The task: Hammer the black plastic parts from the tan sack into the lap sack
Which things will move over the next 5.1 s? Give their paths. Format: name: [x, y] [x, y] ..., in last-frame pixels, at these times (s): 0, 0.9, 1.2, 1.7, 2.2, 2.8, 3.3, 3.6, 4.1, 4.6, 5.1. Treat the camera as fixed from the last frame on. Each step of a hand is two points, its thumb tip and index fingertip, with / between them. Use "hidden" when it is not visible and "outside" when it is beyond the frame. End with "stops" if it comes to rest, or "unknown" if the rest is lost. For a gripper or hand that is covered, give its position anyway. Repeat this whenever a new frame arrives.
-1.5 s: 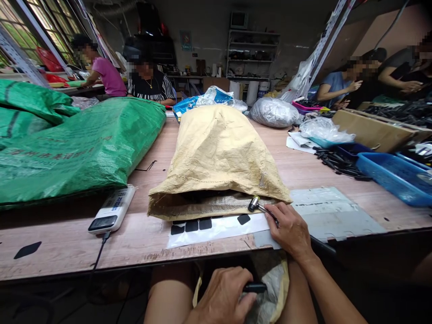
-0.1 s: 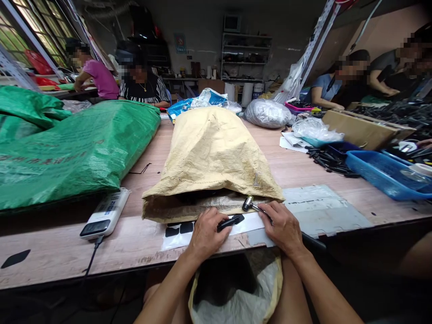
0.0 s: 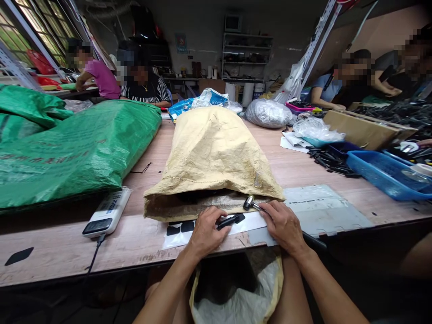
small mallet with black handle: [256, 206] [241, 219] [238, 221] [254, 206] [254, 207] [254, 206] [254, 206] [254, 206] [258, 203] [248, 220] [237, 228]
black plastic part: hidden hidden hidden hidden hidden hidden hidden [223, 207] [230, 222] [229, 223] [225, 224]
left hand: [228, 227]/[229, 219] [228, 227]/[229, 221] [227, 227]/[228, 223] [226, 226]/[228, 221] [229, 282]/[231, 271] [220, 211]/[221, 216] [206, 199]/[205, 195] [220, 211]/[220, 207] [230, 227]/[231, 221] [231, 227]/[233, 222] [231, 227]/[231, 227]
right hand: [263, 211]/[260, 206] [250, 231]/[240, 215] [248, 229]/[237, 216] [262, 211]/[256, 204] [261, 211]/[256, 204] [261, 211]/[257, 204] [261, 211]/[257, 205] [261, 211]/[257, 205] [264, 210]/[259, 202] [257, 233]/[247, 218] [247, 235]/[236, 223]

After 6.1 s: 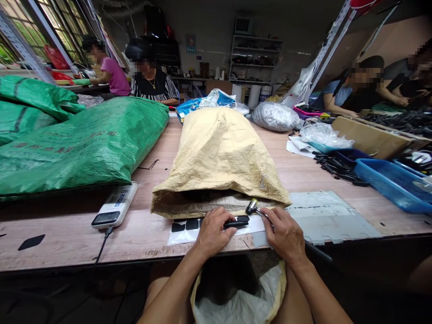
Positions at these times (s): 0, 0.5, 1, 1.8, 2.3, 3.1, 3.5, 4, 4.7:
small mallet with black handle: [258, 212] [258, 211] [259, 211] [258, 212] [259, 211] [253, 219] [242, 225] [260, 210] [260, 210]
black plastic part: hidden hidden hidden hidden [235, 222] [232, 223] [227, 223] [231, 224] [255, 291]
left hand: [233, 229]/[236, 223] [238, 227]/[240, 225] [225, 282]/[229, 277] [212, 190]/[205, 185] [231, 226]/[230, 224] [232, 228]/[233, 223] [232, 228]/[233, 223] [229, 228]/[231, 222] [252, 299]/[255, 286]
right hand: [266, 218]/[261, 210] [265, 217]/[261, 210] [265, 217]/[262, 210] [265, 216]/[262, 210] [266, 217]/[262, 211] [263, 232]/[253, 216] [252, 234]/[241, 220] [268, 215]/[262, 209] [266, 216]/[262, 209]

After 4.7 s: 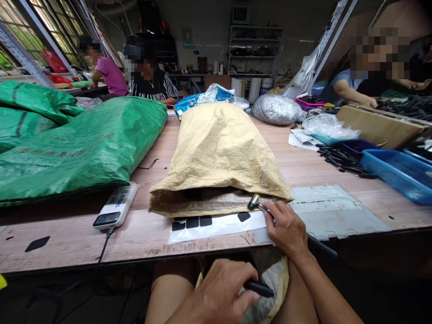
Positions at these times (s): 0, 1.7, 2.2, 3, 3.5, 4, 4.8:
small mallet with black handle: [261, 206] [261, 206] [261, 206] [261, 205] [270, 207] [252, 221] [265, 205]
left hand: [254, 296]/[256, 284] [190, 193]/[181, 188] [189, 194]/[181, 188] [190, 213]/[188, 212] [237, 226]/[238, 219] stops
right hand: [267, 212]/[263, 205] [268, 212]/[264, 204] [267, 211]/[264, 205] [268, 212]/[264, 205] [275, 215]/[268, 206] [264, 231]/[254, 214] [273, 208]/[266, 201]

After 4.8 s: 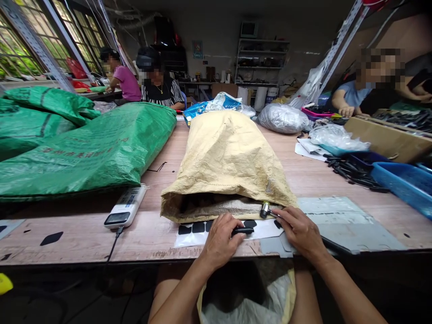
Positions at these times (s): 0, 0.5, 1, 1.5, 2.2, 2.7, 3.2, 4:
small mallet with black handle: [272, 213] [272, 213] [272, 213] [272, 213] [273, 213] [264, 226] [253, 230] [270, 214]
black plastic part: hidden hidden hidden hidden [244, 226] [242, 228] [239, 228] [257, 247]
left hand: [244, 234]/[245, 229] [235, 294]/[239, 286] [208, 211]/[208, 210] [196, 202]/[190, 199] [240, 232]/[242, 226] [240, 234]/[244, 228] [240, 235]/[244, 229] [256, 256]/[257, 250]
right hand: [280, 216]/[273, 209] [279, 218]/[274, 210] [280, 219]/[274, 210] [280, 218]/[274, 210] [281, 217]/[274, 210] [272, 236]/[261, 223] [263, 240]/[252, 224] [275, 217]/[271, 211]

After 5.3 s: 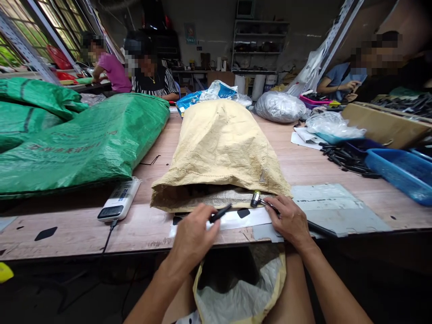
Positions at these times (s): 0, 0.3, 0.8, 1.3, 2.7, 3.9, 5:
small mallet with black handle: [263, 202] [263, 203] [253, 215] [248, 216] [260, 204] [270, 200] [256, 216]
black plastic part: [219, 214] [236, 215] [233, 216] [233, 217] hidden hidden hidden
left hand: [213, 217]/[213, 213] [235, 220]/[235, 215] [234, 221]/[235, 215] [233, 221]/[235, 216] [226, 274]/[232, 265] [246, 188]/[242, 185] [234, 221]/[235, 217]
right hand: [269, 206]/[265, 200] [269, 206]/[265, 200] [261, 222]/[251, 209] [255, 226]/[244, 211] [266, 207]/[262, 202] [276, 205]/[271, 197] [263, 228]/[254, 212]

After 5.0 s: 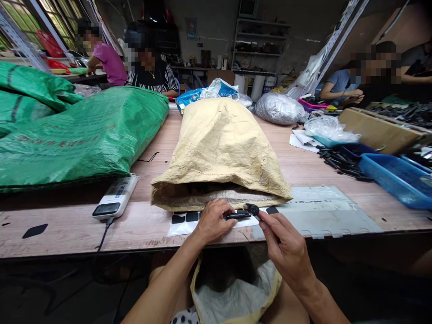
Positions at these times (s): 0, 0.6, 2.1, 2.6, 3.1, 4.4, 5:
small mallet with black handle: [257, 216] [257, 209] [265, 205] [266, 205] [268, 203] [261, 205] [260, 205]
black plastic part: hidden hidden hidden [204, 197] [232, 220] [229, 220] hidden
left hand: [233, 220]/[234, 216] [233, 221]/[234, 216] [203, 182]/[200, 176] [206, 200]/[201, 201] [233, 224]/[233, 218] [227, 223]/[230, 217] [230, 284]/[232, 271]
right hand: [263, 227]/[255, 212] [262, 217]/[255, 205] [271, 208]/[266, 202] [271, 208]/[267, 202] [273, 209]/[266, 200] [267, 206]/[262, 201] [266, 207]/[262, 202]

